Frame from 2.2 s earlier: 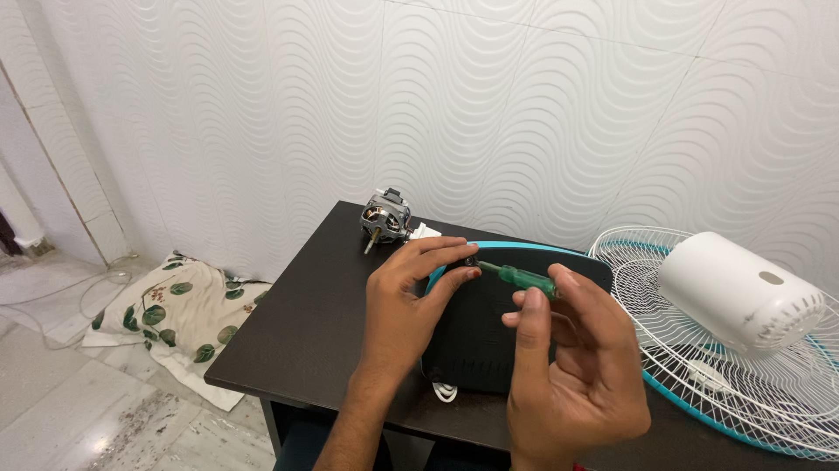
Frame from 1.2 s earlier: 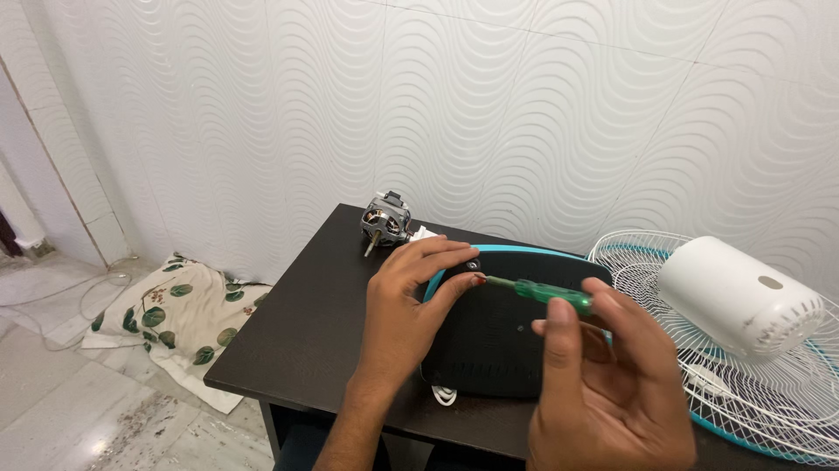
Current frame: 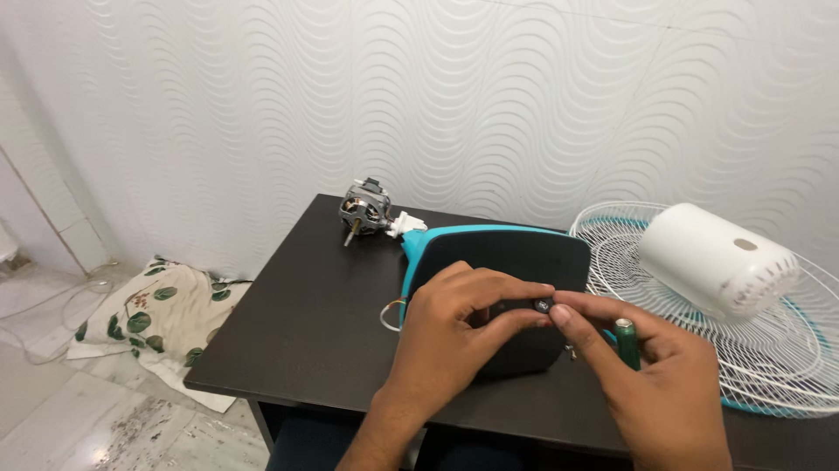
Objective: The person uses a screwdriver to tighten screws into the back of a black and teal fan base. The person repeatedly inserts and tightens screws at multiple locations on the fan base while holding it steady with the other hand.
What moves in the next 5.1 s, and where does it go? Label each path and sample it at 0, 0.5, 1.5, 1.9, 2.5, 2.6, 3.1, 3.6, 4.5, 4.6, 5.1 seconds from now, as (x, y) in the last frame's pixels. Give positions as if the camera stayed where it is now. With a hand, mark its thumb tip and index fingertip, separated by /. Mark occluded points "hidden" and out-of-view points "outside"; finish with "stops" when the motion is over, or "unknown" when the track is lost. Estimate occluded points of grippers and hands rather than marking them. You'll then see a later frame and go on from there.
green-handled screwdriver: (628, 345) (674, 350) (644, 348) (654, 353) (649, 355) (649, 353) (670, 344) (608, 328) (529, 350) (525, 347) (510, 314)
small black rubber foot with screw: (543, 305) (604, 329) (613, 350) (616, 357) (614, 364) (613, 365) stops
left hand: (543, 319)/(543, 290) (593, 360)/(599, 317) (620, 394)/(611, 345) (619, 397)/(607, 348) (621, 403)/(612, 352) (620, 403)/(609, 352) (623, 404)/(603, 348) (495, 278)/(500, 263) (450, 253)/(445, 249) (451, 242)/(445, 242) (491, 216)/(464, 216)
right hand: (561, 313)/(561, 303) (611, 338)/(607, 324) (610, 353)/(611, 351) (623, 356)/(621, 357) (613, 357)/(618, 364) (614, 355)/(619, 362) (640, 330)/(641, 356) (576, 315)/(573, 309) (544, 346)/(535, 341) (542, 346)/(533, 340) (513, 321)/(510, 302)

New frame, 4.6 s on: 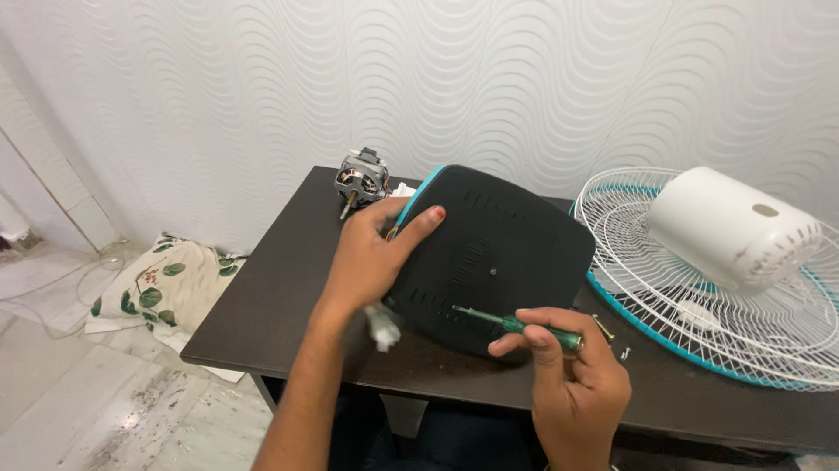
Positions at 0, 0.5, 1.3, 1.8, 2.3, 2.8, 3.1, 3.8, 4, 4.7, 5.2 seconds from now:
green-handled screwdriver: (519, 326) (500, 290) (538, 187) (491, 205) (495, 201) (468, 218) (462, 215) (449, 215) (449, 214) (448, 215) (430, 214)
black and teal fan base: (485, 262) (475, 264) (494, 266) (458, 267) (466, 276) stops
left hand: (437, 214)/(434, 215) (481, 184)/(455, 187) (463, 245)/(434, 180) (413, 209)/(400, 173) (428, 212)/(417, 176) (430, 213)/(416, 174) (432, 213)/(417, 173) (431, 214)/(415, 175) (431, 215)/(416, 175) (434, 217)/(417, 177) (418, 206)/(434, 179)
right hand: (537, 325)/(528, 318) (502, 298)/(500, 278) (550, 180)/(544, 171) (496, 225)/(514, 197) (503, 212)/(537, 189) (477, 229)/(505, 203) (471, 227)/(496, 200) (461, 232)/(466, 195) (463, 229)/(467, 192) (463, 229)/(461, 193) (419, 238)/(427, 192)

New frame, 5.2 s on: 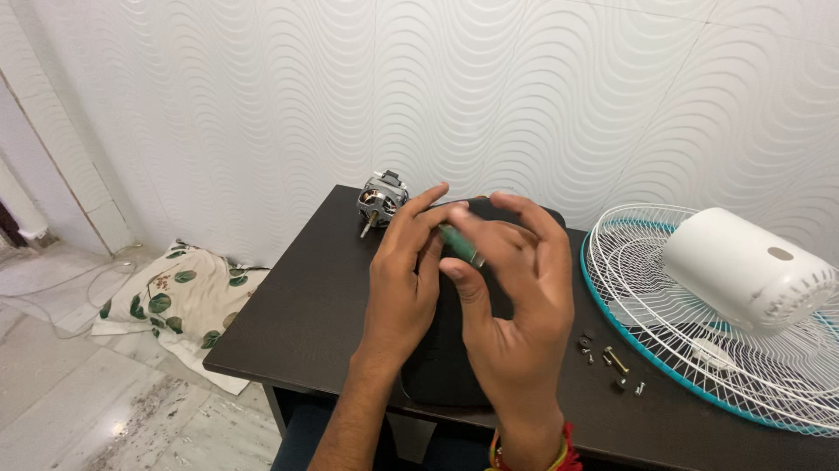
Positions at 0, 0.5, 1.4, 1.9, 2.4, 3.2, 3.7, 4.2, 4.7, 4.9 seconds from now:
green-handled screwdriver: (458, 242) (447, 247) (458, 235) (461, 240) (459, 246) (474, 238) (477, 238) (472, 227) (461, 231) (466, 231)
left hand: (441, 231)/(457, 207) (444, 241)/(458, 204) (439, 238)/(440, 210) (439, 234)/(441, 219) (436, 234)/(439, 224) (468, 246)/(422, 195) (486, 261)/(442, 218) (488, 262)/(450, 223) (487, 262)/(445, 220) (482, 257)/(439, 207)
right hand: (445, 264)/(457, 221) (444, 258)/(465, 245) (470, 254)/(481, 229) (466, 255)/(489, 237) (458, 263)/(484, 261) (486, 247)/(510, 242) (485, 245)/(516, 242) (488, 233)/(506, 227) (472, 242)/(480, 215) (447, 248)/(449, 218)

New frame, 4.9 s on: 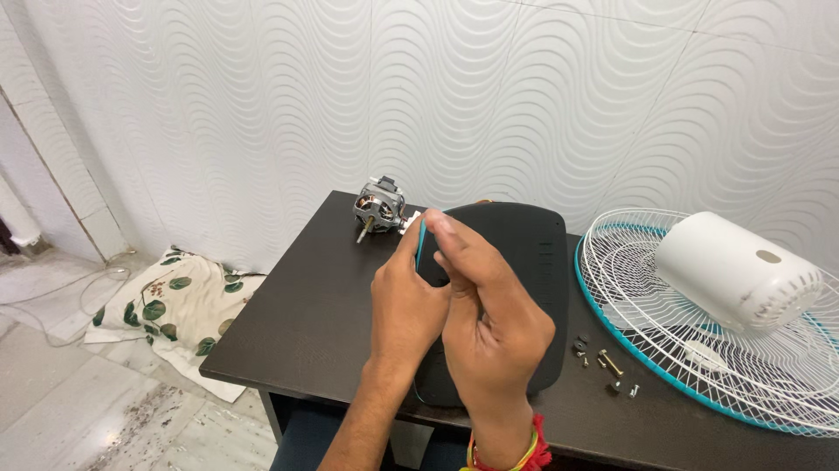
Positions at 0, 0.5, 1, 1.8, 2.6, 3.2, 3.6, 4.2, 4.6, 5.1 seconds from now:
green-handled screwdriver: (463, 236) (473, 236) (480, 240) (472, 244) (460, 236) (475, 243) stops
left hand: (479, 261)/(436, 213) (490, 270)/(449, 222) (491, 270)/(446, 223) (482, 262)/(439, 218) (486, 266)/(441, 219) (484, 270)/(441, 220) (485, 270)/(441, 223) (468, 253)/(418, 213) (468, 257)/(421, 211) (468, 253)/(426, 212)
right hand: (444, 253)/(445, 223) (490, 255)/(505, 229) (500, 254)/(519, 242) (462, 259)/(498, 243) (471, 252)/(481, 221) (481, 253)/(511, 229) (489, 247)/(502, 217) (484, 254)/(520, 226) (467, 261)/(500, 235) (484, 249)/(512, 229)

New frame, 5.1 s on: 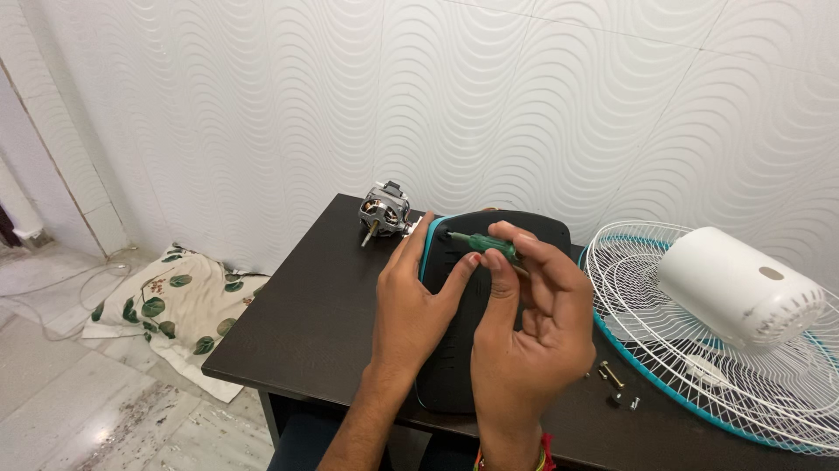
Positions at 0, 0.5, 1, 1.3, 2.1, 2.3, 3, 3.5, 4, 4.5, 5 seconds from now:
left hand: (476, 258)/(433, 216) (471, 252)/(430, 211) (470, 254)/(455, 209) (454, 249)/(462, 228) (445, 248)/(448, 230) (448, 249)/(449, 229) stops
right hand: (494, 254)/(522, 236) (499, 256)/(542, 234) (507, 260)/(557, 226) (498, 261)/(520, 236) (493, 267)/(522, 245) (500, 260)/(529, 246) (505, 265)/(534, 246) (508, 262)/(534, 245) (501, 266)/(544, 245) (490, 264)/(521, 240) (502, 263)/(528, 248)

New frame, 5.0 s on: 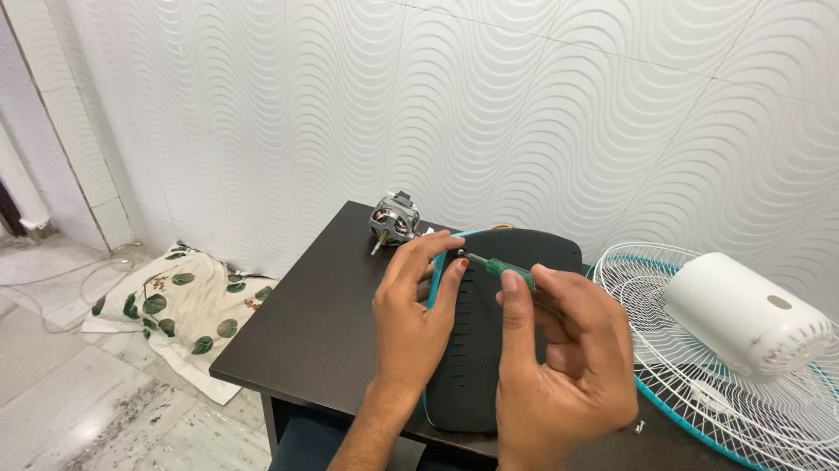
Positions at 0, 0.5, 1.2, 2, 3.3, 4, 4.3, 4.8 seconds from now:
right hand: (515, 280)/(542, 266) (521, 287)/(552, 263) (516, 284)/(542, 257) (513, 286)/(536, 275) (512, 291)/(531, 275) (501, 288)/(523, 279) (519, 288)/(537, 266) (529, 289)/(549, 265)

